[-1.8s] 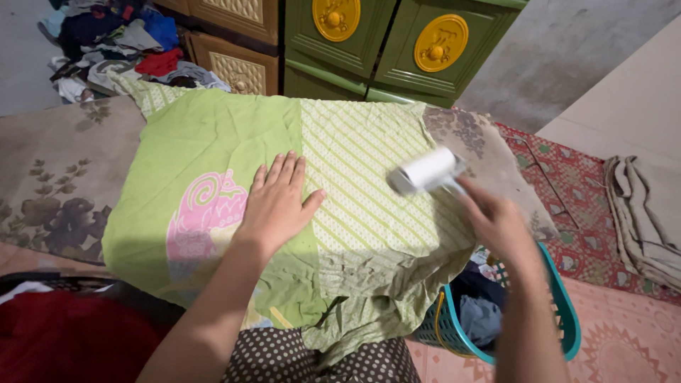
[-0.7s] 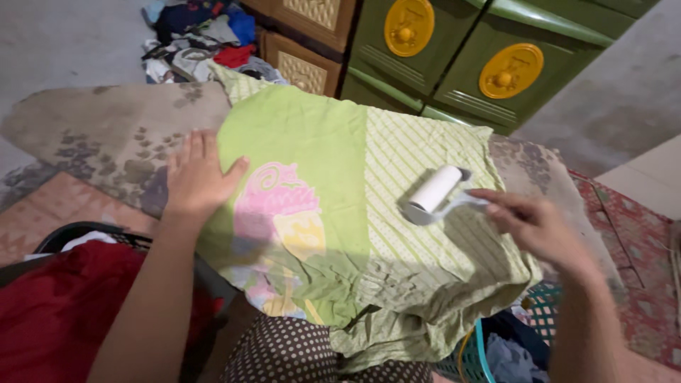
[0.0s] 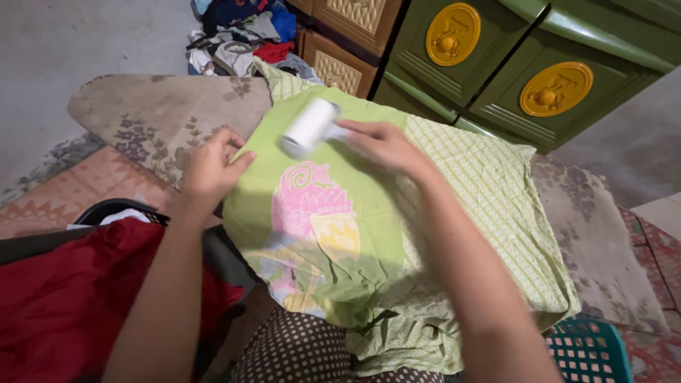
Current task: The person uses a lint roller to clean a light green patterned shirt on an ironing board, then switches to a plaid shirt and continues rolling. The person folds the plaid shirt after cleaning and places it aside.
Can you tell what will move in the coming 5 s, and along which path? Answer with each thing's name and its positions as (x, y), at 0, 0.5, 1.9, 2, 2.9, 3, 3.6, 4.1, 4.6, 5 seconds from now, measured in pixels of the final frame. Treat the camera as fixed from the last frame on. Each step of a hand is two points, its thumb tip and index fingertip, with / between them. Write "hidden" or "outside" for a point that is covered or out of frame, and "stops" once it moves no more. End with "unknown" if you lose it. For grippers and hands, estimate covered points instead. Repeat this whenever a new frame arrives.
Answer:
light green patterned shirt: (388, 218) (390, 224) (383, 228) (393, 219) (398, 211) (401, 214) (396, 217) (407, 217) (393, 217) (387, 210)
white lint roller: (318, 129) (343, 198) (615, 225) stops
left hand: (251, 156)/(239, 147) (247, 149)/(242, 141) (247, 129)/(251, 134) (261, 69)/(260, 74) (248, 151)/(256, 146) (232, 152)/(233, 152) (265, 187)/(279, 181) (221, 165)/(234, 157) (182, 207)/(177, 201) (367, 195)/(359, 160)
right hand: (350, 141)/(338, 127) (380, 199)/(368, 187) (547, 233)/(546, 224) (590, 159)/(589, 161) (610, 250)/(594, 244) (613, 253)/(599, 256) (579, 252)/(575, 254) (661, 261)/(653, 263) (583, 298)/(602, 297) (604, 250)/(631, 237)

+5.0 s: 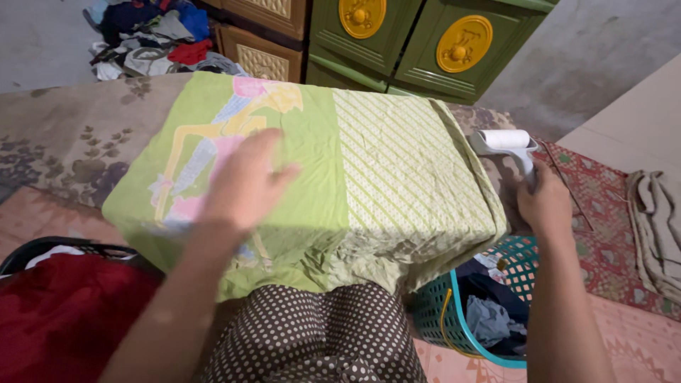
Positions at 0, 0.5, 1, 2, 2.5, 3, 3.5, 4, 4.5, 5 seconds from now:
white lint roller: (511, 149) (474, 184) (419, 109) (337, 95) (404, 201) (249, 90) (344, 150) (202, 96) (366, 167) (178, 162)
left hand: (291, 170)/(277, 137) (360, 184)/(346, 152) (361, 180)/(344, 147) (309, 178)/(288, 146) (305, 179)/(285, 146) (191, 161)/(150, 138) (163, 154)/(132, 142) (144, 149)/(131, 156) (148, 147)/(138, 156) (139, 148)/(134, 159)
right hand: (516, 174)/(536, 158) (504, 217)/(506, 198) (436, 131)/(441, 115) (352, 110)/(355, 93) (443, 234)/(440, 209) (269, 97)/(267, 80) (385, 153)/(374, 144) (241, 99)/(230, 86) (414, 162)/(402, 158) (223, 161)/(209, 153)

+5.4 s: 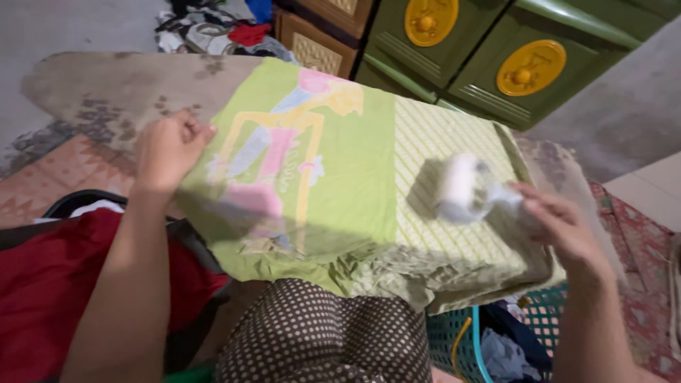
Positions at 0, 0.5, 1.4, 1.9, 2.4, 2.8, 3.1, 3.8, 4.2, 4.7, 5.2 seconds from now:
light green patterned shirt: (372, 191) (370, 187) (344, 176) (337, 173) (354, 174) (355, 174) (356, 176) (351, 169) stops
white lint roller: (473, 194) (588, 185) (588, 185) (588, 185) (588, 185) (588, 185) (598, 201) (494, 114) (558, 263) (451, 110) (490, 254)
left hand: (216, 130)/(196, 129) (210, 133)/(200, 131) (248, 114)/(229, 88) (348, 224)/(358, 175) (363, 249)/(365, 247) (358, 264)/(354, 254) (363, 265)/(360, 256) (394, 192)/(384, 156) (394, 196)/(384, 159) (401, 189)/(372, 142) (392, 192)/(366, 149)
right hand: (529, 205)/(513, 193) (565, 207)/(589, 204) (491, 180)/(495, 166) (554, 214)/(557, 218) (583, 238)/(595, 236) (598, 235)/(631, 226) (626, 244)/(645, 230) (503, 147)/(519, 119) (588, 336)/(607, 298) (459, 145)/(478, 113) (507, 329)/(526, 281)

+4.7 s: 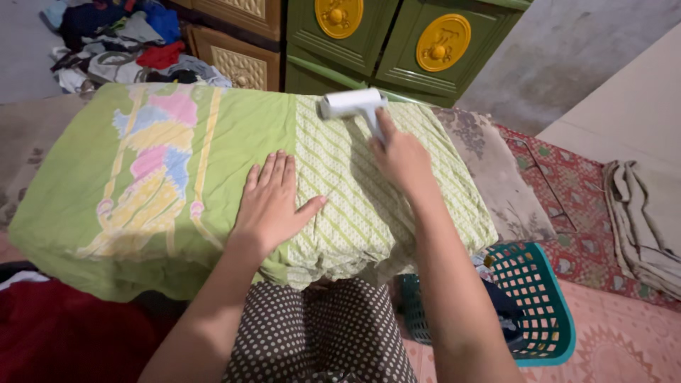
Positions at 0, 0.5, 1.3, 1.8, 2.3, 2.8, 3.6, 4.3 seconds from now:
light green patterned shirt: (266, 186) (266, 186) (266, 186) (266, 186) (287, 185) (287, 193) (293, 188) (297, 192)
white lint roller: (359, 107) (412, 243) (322, 143) (334, 135) (135, 98) (359, 137) (254, 157) (161, 178)
left hand: (322, 197)/(286, 155) (314, 201)/(282, 163) (287, 259)/(265, 214) (121, 135)/(70, 126) (76, 138)/(64, 139) (87, 143)/(72, 146) (57, 179)/(46, 194) (47, 177)/(45, 197)
right hand: (371, 140)/(382, 107) (438, 313)/(448, 262) (343, 186)/(346, 151) (394, 151)/(382, 125) (194, 108)/(172, 85) (416, 127)/(402, 122) (301, 142)/(312, 155) (217, 165)/(229, 178)

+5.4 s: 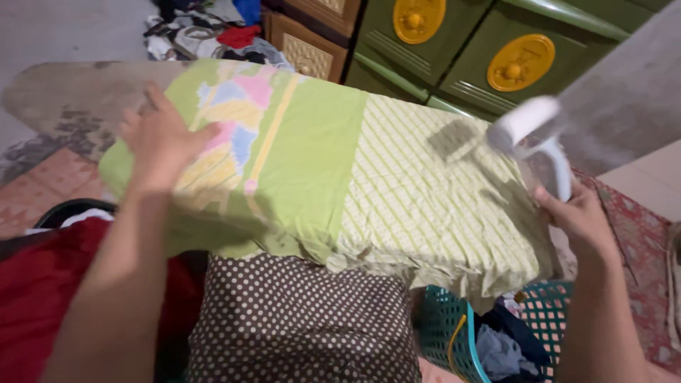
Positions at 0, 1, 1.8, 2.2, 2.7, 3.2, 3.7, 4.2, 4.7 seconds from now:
light green patterned shirt: (335, 176) (314, 164) (329, 163) (321, 164) (323, 160) (323, 160) (323, 160) (320, 156) (303, 162)
white lint roller: (532, 133) (467, 79) (580, 186) (605, 202) (605, 233) (478, 144) (516, 227) (408, 146) (427, 187)
left hand: (219, 131)/(149, 87) (238, 63)/(210, 21) (453, 254)/(476, 196) (427, 251)/(446, 238) (432, 252)/(452, 243) (438, 259)/(450, 247) (434, 256)/(450, 245) (370, 245)/(376, 233) (315, 228)/(322, 211)
right hand: (536, 190)/(536, 184) (483, 117)/(499, 109) (531, 262)/(562, 239) (557, 264)/(572, 266) (608, 298)/(612, 296) (498, 170)/(505, 148) (547, 283)/(554, 257) (438, 177)/(440, 152) (467, 227)/(467, 197)

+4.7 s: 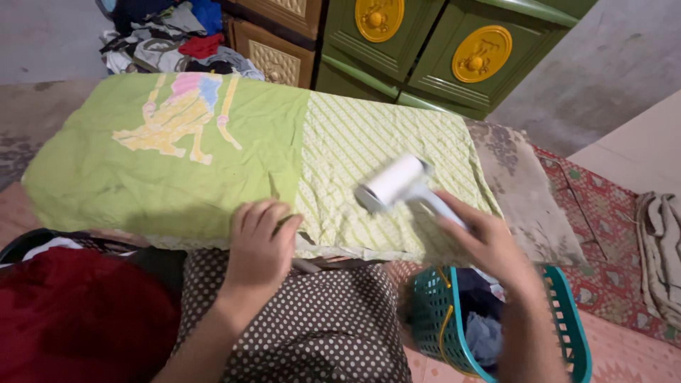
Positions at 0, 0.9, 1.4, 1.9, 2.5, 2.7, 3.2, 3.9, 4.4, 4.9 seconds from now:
light green patterned shirt: (277, 170) (289, 168) (297, 167) (306, 167) (310, 168) (304, 169) (306, 167) (297, 170) (342, 167) (303, 172)
white lint roller: (402, 187) (251, 123) (281, 144) (240, 143) (82, 151) (172, 146) (230, 98) (463, 112) (523, 150) (523, 150)
left hand: (291, 236)/(298, 219) (294, 248)/(305, 233) (113, 168)/(51, 163) (77, 156)/(46, 167) (55, 138)/(37, 150) (55, 142)/(36, 151) (158, 127)/(69, 89) (176, 102)/(115, 83) (256, 208)/(269, 206) (246, 74)/(267, 93)
right hand: (443, 224)/(441, 195) (309, 140)/(298, 117) (346, 147)/(331, 128) (315, 149)/(294, 130) (153, 158)/(132, 135) (240, 149)/(221, 133) (285, 109)/(276, 89) (503, 141)/(499, 126) (449, 165)/(478, 154) (300, 136)/(296, 134)

